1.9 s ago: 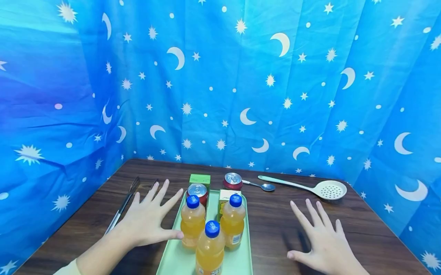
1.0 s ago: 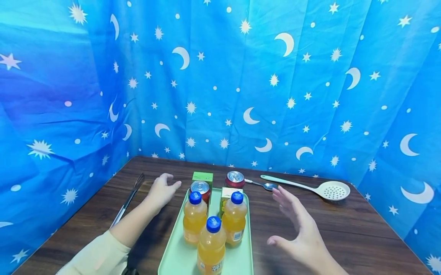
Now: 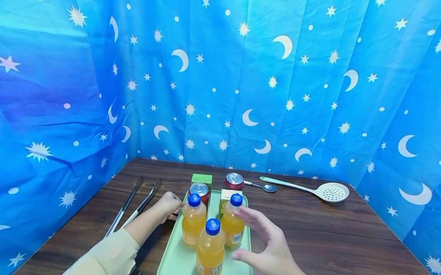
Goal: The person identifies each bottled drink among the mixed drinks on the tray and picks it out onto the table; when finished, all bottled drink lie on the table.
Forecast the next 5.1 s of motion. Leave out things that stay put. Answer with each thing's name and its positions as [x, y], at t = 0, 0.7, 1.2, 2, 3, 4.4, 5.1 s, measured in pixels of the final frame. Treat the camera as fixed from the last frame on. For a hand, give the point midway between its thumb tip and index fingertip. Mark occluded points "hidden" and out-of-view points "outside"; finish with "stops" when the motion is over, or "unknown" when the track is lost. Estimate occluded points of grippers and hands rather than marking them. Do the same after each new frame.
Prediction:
orange soda bottle with blue cap: [211, 250] [211, 250] [211, 250] [211, 250] [224, 248] [273, 215] [276, 192]
right hand: [238, 225] [223, 230] [216, 234] [210, 236] [225, 234] [277, 202] [282, 179]

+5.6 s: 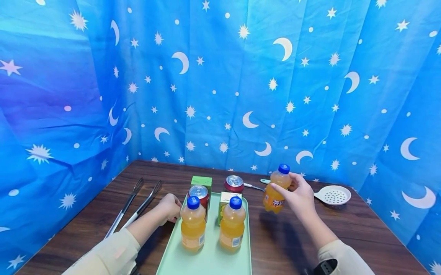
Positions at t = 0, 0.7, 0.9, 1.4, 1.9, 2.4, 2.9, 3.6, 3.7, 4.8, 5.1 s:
right hand: [282, 178] [282, 182] [282, 183] [282, 184] [282, 184] [288, 187] [292, 194] [284, 204] [280, 205] [246, 210] [240, 211]

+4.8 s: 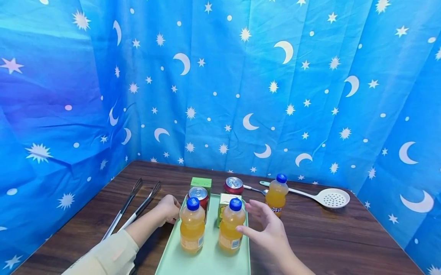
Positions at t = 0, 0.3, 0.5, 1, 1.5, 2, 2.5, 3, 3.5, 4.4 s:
orange soda bottle with blue cap: [232, 226] [232, 226] [232, 226] [232, 226] [232, 226] [233, 225] [238, 232] [249, 242] [261, 246] [280, 236]
right hand: [246, 212] [240, 212] [238, 212] [232, 212] [232, 211] [233, 210] [238, 217] [251, 227] [263, 229] [284, 218]

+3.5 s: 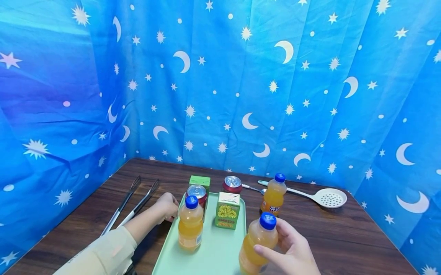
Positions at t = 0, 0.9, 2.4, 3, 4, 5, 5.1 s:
orange soda bottle with blue cap: [259, 245] [278, 236] [281, 227] stops
right hand: [261, 228] [282, 217] [285, 211] [285, 211] [300, 219] [293, 222] [289, 221]

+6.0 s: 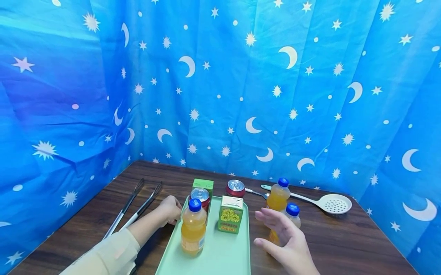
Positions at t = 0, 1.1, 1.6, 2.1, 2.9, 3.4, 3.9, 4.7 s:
right hand: [259, 220] [236, 217] [228, 217] [220, 218] [206, 216] [199, 216] [196, 214] [196, 213]

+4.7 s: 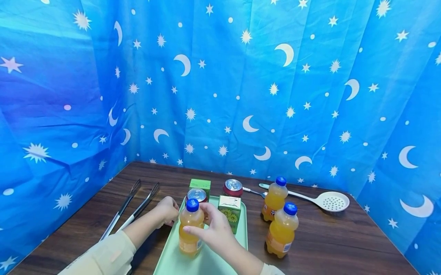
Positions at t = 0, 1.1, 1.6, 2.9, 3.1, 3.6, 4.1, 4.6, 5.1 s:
orange soda bottle with blue cap: [191, 228] [198, 240] [204, 246] [249, 255] [257, 254] [280, 256] [294, 260] [297, 264] hidden
right hand: [193, 214] [201, 222] [207, 228] [254, 241] [263, 241] [285, 247] [305, 256] [305, 259] unknown

